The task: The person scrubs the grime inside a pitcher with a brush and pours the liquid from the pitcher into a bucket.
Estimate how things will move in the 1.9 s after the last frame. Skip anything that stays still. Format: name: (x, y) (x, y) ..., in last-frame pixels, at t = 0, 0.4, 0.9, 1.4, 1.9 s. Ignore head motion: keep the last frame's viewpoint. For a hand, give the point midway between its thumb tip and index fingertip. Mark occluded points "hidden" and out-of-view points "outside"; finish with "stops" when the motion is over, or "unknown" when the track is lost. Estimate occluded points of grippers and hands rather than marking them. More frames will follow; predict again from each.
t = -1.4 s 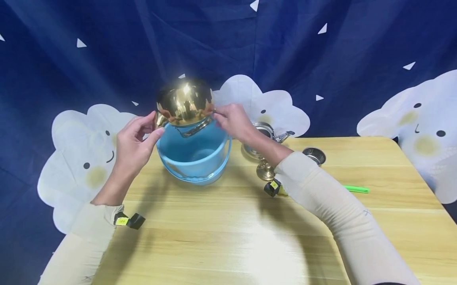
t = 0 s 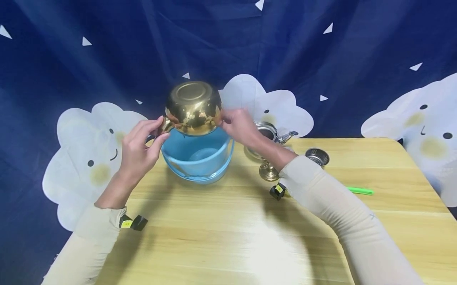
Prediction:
right hand: (217, 122) (218, 120) (218, 116) (219, 108) (223, 109)

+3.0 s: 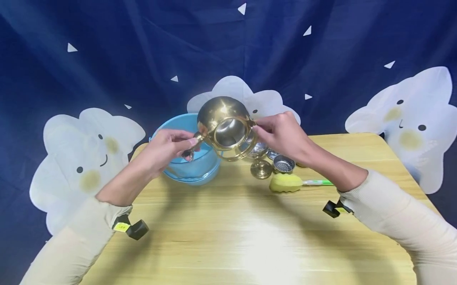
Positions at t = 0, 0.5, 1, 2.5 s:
gold metal teapot: (224, 124) (246, 156) (249, 178) (251, 191)
left hand: (195, 142) (214, 167) (221, 190) (225, 191)
right hand: (251, 128) (268, 156) (271, 178) (271, 184)

